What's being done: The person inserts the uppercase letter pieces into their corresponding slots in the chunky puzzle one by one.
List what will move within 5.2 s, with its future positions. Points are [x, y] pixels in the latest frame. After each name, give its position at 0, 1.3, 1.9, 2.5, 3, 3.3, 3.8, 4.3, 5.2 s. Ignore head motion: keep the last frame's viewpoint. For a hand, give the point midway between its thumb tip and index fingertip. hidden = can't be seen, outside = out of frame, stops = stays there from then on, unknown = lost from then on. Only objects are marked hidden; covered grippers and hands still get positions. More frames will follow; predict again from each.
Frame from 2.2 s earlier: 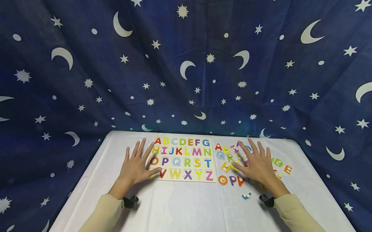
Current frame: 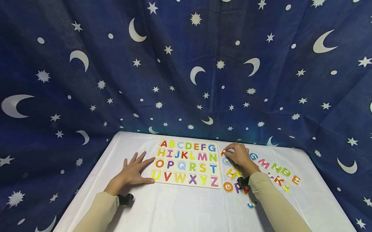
red letter A piece: [224, 153] [183, 143] [165, 143] stops
right hand: [226, 152] [184, 143] [168, 143] [164, 144] [164, 144] [164, 144] [179, 142] [208, 144] [233, 157]

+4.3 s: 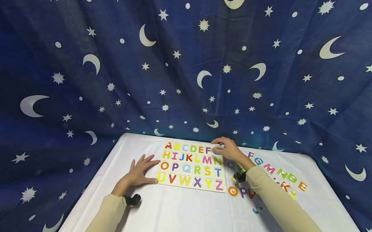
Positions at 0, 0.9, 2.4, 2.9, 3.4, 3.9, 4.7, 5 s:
yellow letter B piece: [237, 160] [237, 159] [233, 155] [217, 150] [194, 148] [177, 148] stops
right hand: [214, 147] [238, 160] [236, 156] [219, 150] [197, 147] [180, 148] stops

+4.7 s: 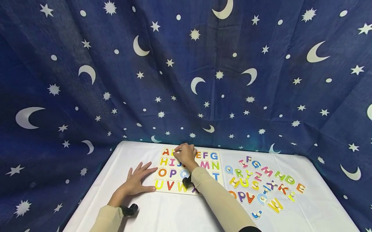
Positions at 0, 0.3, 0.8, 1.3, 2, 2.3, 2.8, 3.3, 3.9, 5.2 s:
light blue letter C piece: [262, 198] [262, 198] [262, 198] [262, 198] [262, 198] [262, 198] [262, 198] [262, 198] [263, 197] [242, 167]
right hand: [175, 153] [174, 153] [176, 150] [191, 152] [219, 161] [228, 164] [247, 174] [262, 191] [266, 198] [247, 169]

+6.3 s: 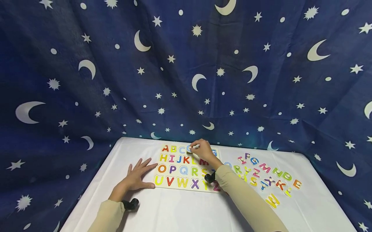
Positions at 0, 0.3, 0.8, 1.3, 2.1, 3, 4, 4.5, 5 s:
light blue letter C piece: [189, 150] [184, 149] stops
green letter D piece: [287, 176] [287, 176] [287, 176] [287, 176] [287, 176] hidden [287, 175] [287, 176] [277, 164]
right hand: [191, 149] [186, 149] [183, 151] [182, 151] [200, 147] [282, 168] [293, 177] [293, 177] [281, 166]

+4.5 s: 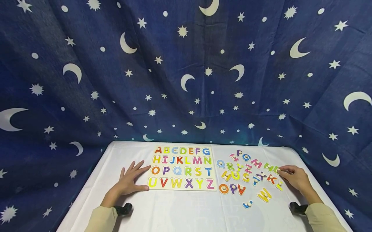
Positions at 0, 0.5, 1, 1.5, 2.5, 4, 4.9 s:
green letter D piece: [277, 170] [267, 159] [233, 151] [204, 150] [182, 151] stops
right hand: [283, 171] [271, 161] [237, 152] [207, 151] [184, 152] [198, 152] [266, 160]

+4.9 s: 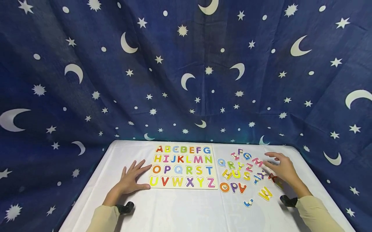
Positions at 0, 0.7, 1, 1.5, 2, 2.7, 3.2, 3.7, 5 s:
orange letter E piece: hidden [288, 175] [288, 175] [288, 175] [288, 175] [274, 160] [240, 150] [210, 149] [191, 150]
right hand: [267, 159] [292, 176] [293, 177] [293, 177] [293, 177] [279, 161] [243, 150] [212, 149] [192, 150]

